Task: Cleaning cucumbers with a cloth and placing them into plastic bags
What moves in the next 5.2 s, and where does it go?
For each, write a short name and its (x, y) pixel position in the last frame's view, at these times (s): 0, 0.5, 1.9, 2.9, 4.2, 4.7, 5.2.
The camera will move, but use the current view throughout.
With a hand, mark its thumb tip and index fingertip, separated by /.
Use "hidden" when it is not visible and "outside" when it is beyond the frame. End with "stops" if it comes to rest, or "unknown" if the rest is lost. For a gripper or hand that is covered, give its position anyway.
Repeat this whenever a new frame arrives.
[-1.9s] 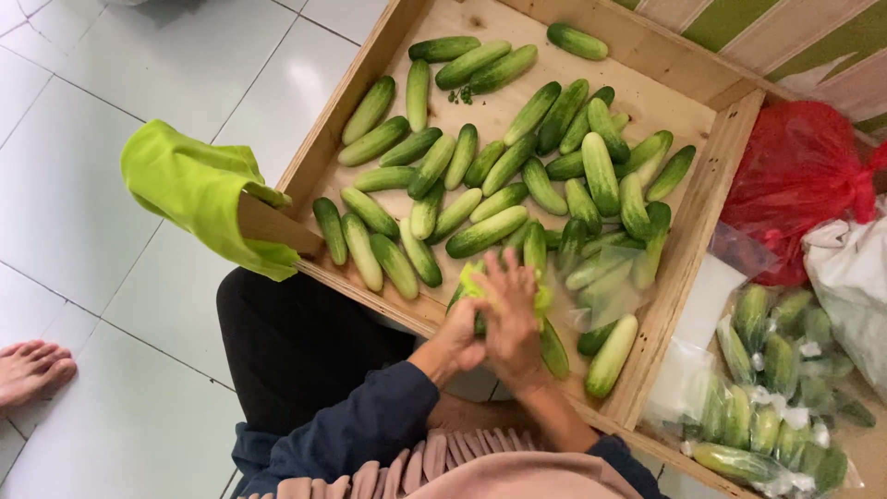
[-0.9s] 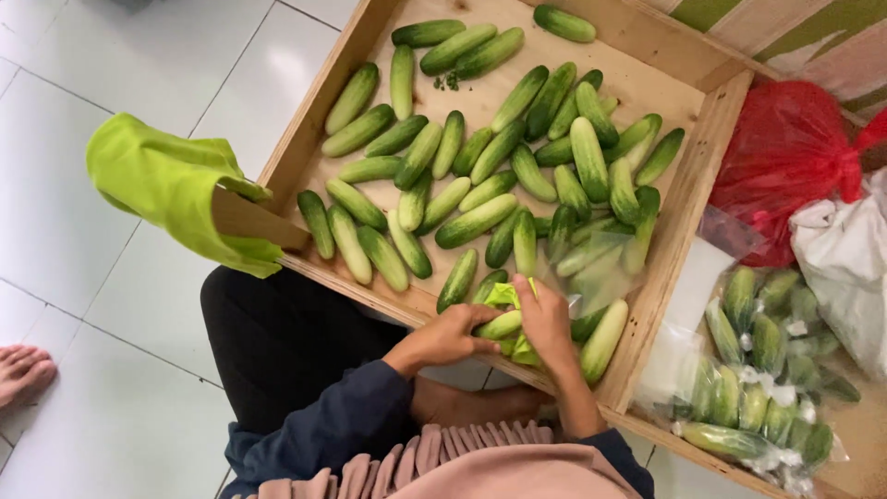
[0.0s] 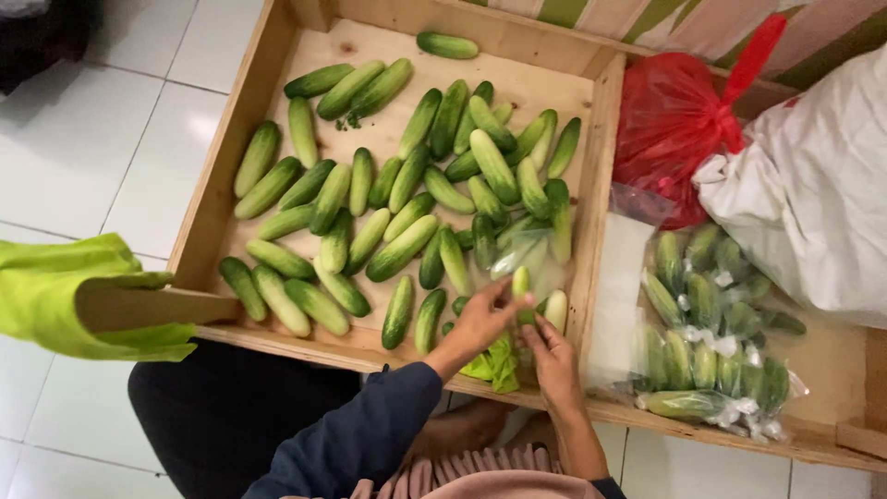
pale green cucumber: (523, 294) (574, 316) (494, 314) (461, 336) (473, 340) (458, 332) (444, 322)
clear plastic bag: (524, 261) (521, 264) (407, 281) (418, 287) (434, 312) (442, 317) (429, 308)
left hand: (530, 300)/(515, 284) (527, 304)/(516, 297) (414, 279)/(419, 285) (427, 288)/(421, 303) (440, 309)/(456, 305) (466, 328)/(476, 334) (477, 334)/(498, 329)
right hand: (525, 325)/(520, 315) (556, 327)/(564, 317) (465, 344)/(471, 326) (449, 360)/(462, 316) (462, 352)/(480, 332) (483, 338)/(476, 332) (489, 309)/(478, 307)

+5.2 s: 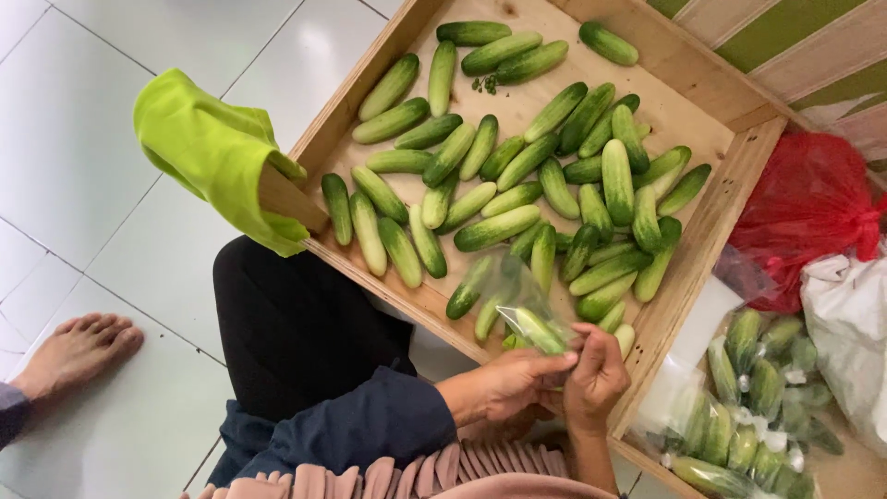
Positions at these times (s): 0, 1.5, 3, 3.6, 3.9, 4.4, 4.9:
pale green cucumber: (539, 333) (565, 359) (585, 320) (578, 310) (566, 307) (558, 287) (551, 316)
clear plastic bag: (524, 312) (567, 334) (661, 281) (619, 291) (625, 282) (618, 251) (638, 272)
left hand: (576, 359)/(589, 360) (592, 237)/(618, 240) (576, 326)/(592, 321) (584, 336)/(591, 307) (583, 335)/(575, 314) (559, 300)/(564, 280) (556, 311)/(567, 298)
right hand: (598, 340)/(578, 331) (582, 265)/(591, 234) (658, 245)/(656, 246) (610, 239)/(616, 238) (643, 242)/(645, 242) (582, 284)/(589, 265) (591, 285)/(588, 275)

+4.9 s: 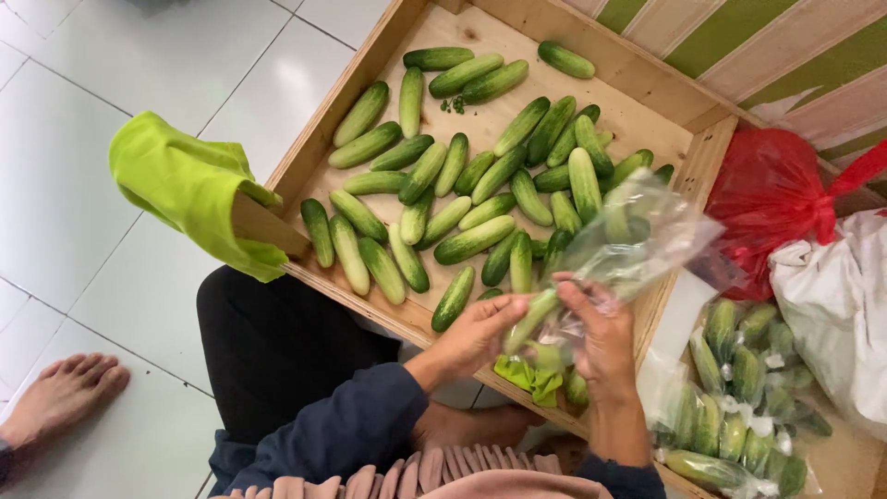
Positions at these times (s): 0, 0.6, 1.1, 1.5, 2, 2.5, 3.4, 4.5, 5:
pale green cucumber: (531, 320) (542, 318) (523, 324) (507, 348) (503, 360) (483, 397) (471, 390) (466, 379) (473, 376)
clear plastic bag: (610, 270) (612, 274) (572, 292) (547, 307) (555, 310) (533, 354) (527, 349) (512, 331) (524, 333)
left hand: (534, 314)/(545, 301) (522, 315)/(530, 312) (538, 344)/(528, 308) (543, 363)/(546, 324) (539, 354)/(540, 347) (535, 372)/(524, 392) (534, 359)/(521, 376) (519, 338)/(516, 359) (524, 333)/(524, 361)
right hand: (567, 287)/(564, 277) (571, 285)/(573, 270) (561, 286)/(560, 272) (545, 288)/(546, 275) (522, 316)/(527, 292) (594, 282)/(595, 281) (602, 280)/(603, 272) (568, 292)/(564, 276) (570, 286)/(571, 288)

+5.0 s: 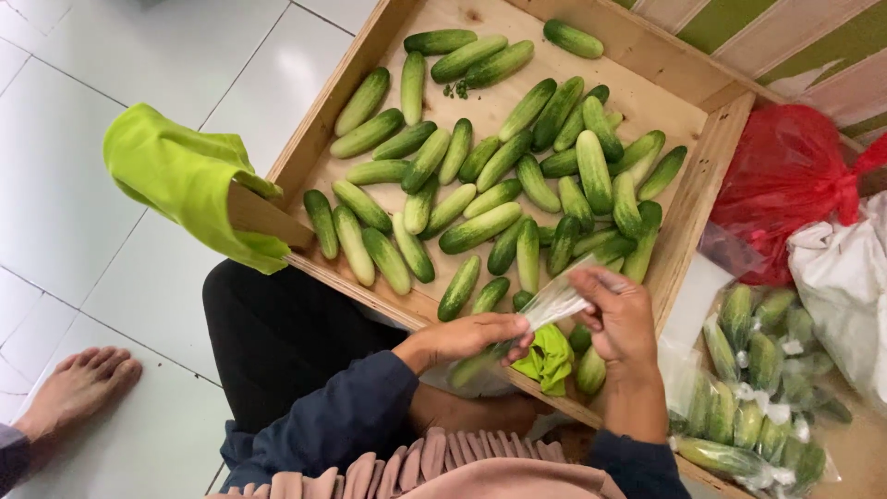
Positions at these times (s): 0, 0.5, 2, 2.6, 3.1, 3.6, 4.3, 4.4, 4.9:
pale green cucumber: (475, 365) (482, 362) (464, 342) (429, 333) (438, 331) (462, 330) (498, 327) (504, 327) (495, 335)
clear plastic bag: (527, 322) (535, 310) (528, 299) (501, 320) (488, 332) (506, 336) (517, 310) (514, 312) (511, 317)
left hand: (527, 321)/(527, 349) (531, 319)/(528, 341) (518, 307)/(511, 326) (500, 323)/(487, 342) (512, 321)/(499, 342) (521, 320)/(497, 346) (535, 306)/(547, 262) (530, 297)/(541, 262) (521, 308)/(522, 294)
right hand: (573, 273)/(574, 275) (547, 288)/(545, 277) (654, 279)/(655, 270) (571, 311)/(575, 306) (528, 331)/(506, 297) (535, 357)/(533, 347) (541, 293)/(525, 290) (539, 298)/(524, 287) (541, 301)/(534, 298)

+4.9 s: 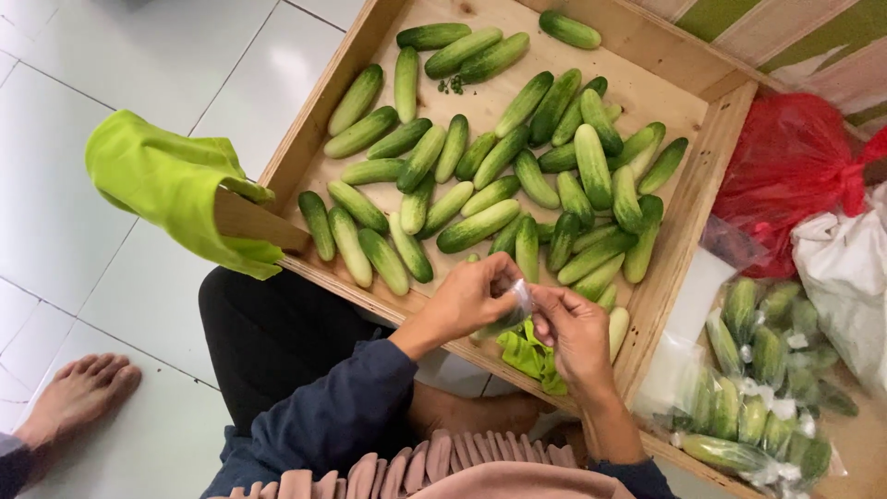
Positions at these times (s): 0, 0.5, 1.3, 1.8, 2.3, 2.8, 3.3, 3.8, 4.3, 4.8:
pale green cucumber: (493, 326) (482, 328) (480, 324) (479, 322) (478, 324) hidden hidden hidden hidden (534, 344)
clear plastic bag: (510, 308) (506, 301) (507, 304) (513, 304) (511, 303) (533, 304) (534, 299) (541, 301) (550, 301) (537, 335)
left hand: (519, 299)/(521, 285) (519, 298)/(508, 289) (527, 294)/(521, 289) (526, 287)/(515, 291) (523, 296)/(528, 299) (528, 307)/(539, 301) (540, 309)/(540, 292) (534, 306)/(540, 296) (556, 308)/(555, 284) (543, 293)/(549, 284)
right hand: (540, 292)/(533, 289) (524, 303)/(524, 292) (529, 299)/(535, 289) (528, 314)/(572, 263) (532, 310)/(585, 259) (539, 303)/(542, 296) (535, 302)/(542, 291) (543, 299)/(547, 289) (560, 296)/(562, 289) (547, 298)/(554, 277)

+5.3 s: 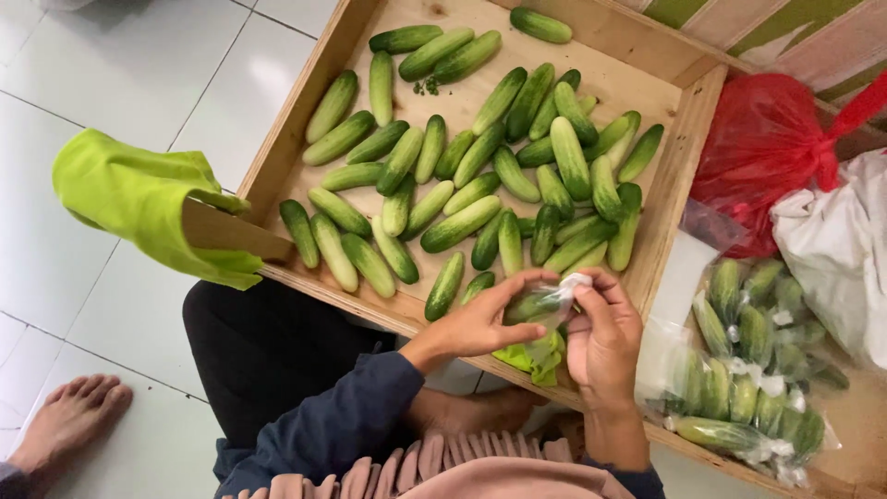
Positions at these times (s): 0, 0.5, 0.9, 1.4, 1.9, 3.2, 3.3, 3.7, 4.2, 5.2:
small lime-green cloth: (534, 358) (534, 358) (534, 358) (534, 358) (534, 358) (505, 294) (489, 283) (459, 283) (442, 277) (456, 297)
pale green cucumber: (535, 305) (595, 332) (692, 372) (761, 399) (766, 396) (728, 394) hidden hidden hidden hidden
clear plastic bag: (541, 312) (589, 351) (677, 383) (747, 404) (754, 404) (727, 397) hidden hidden hidden hidden
left hand: (544, 331)/(556, 277) (589, 352)/(595, 323) (674, 369)/(679, 353) (701, 376)/(714, 361) (696, 383)/(715, 376) (491, 312)/(494, 305) (479, 303)/(474, 306) (454, 277)/(440, 290) (426, 286)/(433, 277) (305, 214)/(300, 207)
right hand: (580, 288)/(583, 273) (610, 322)/(609, 308) (689, 387)/(690, 375) (780, 434)/(785, 431) (792, 420)/(798, 419) (512, 306)/(509, 288) (497, 295)/(495, 277) (477, 276)/(483, 268) (469, 279)/(454, 263) (479, 288)/(480, 278)

